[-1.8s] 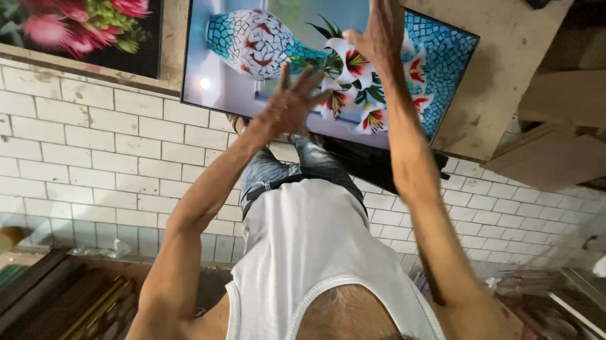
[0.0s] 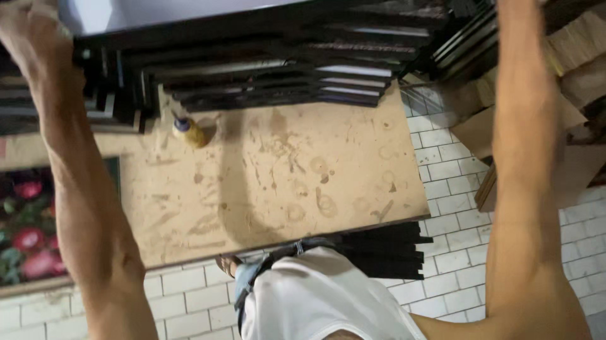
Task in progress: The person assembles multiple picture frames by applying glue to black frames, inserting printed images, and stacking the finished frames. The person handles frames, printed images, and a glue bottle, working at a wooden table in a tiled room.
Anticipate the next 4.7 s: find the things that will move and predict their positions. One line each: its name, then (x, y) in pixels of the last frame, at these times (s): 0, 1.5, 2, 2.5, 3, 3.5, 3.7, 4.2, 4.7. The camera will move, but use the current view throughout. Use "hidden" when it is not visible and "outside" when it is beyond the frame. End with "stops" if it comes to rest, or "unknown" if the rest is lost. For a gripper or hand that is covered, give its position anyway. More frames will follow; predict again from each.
framed picture of a mosaic vase with lilies: (199, 11) outside outside outside hidden hidden hidden hidden hidden
glue bottle with purple nozzle: (189, 132) (189, 132) (189, 132) (189, 132) (189, 132) (177, 136) (148, 205) outside outside

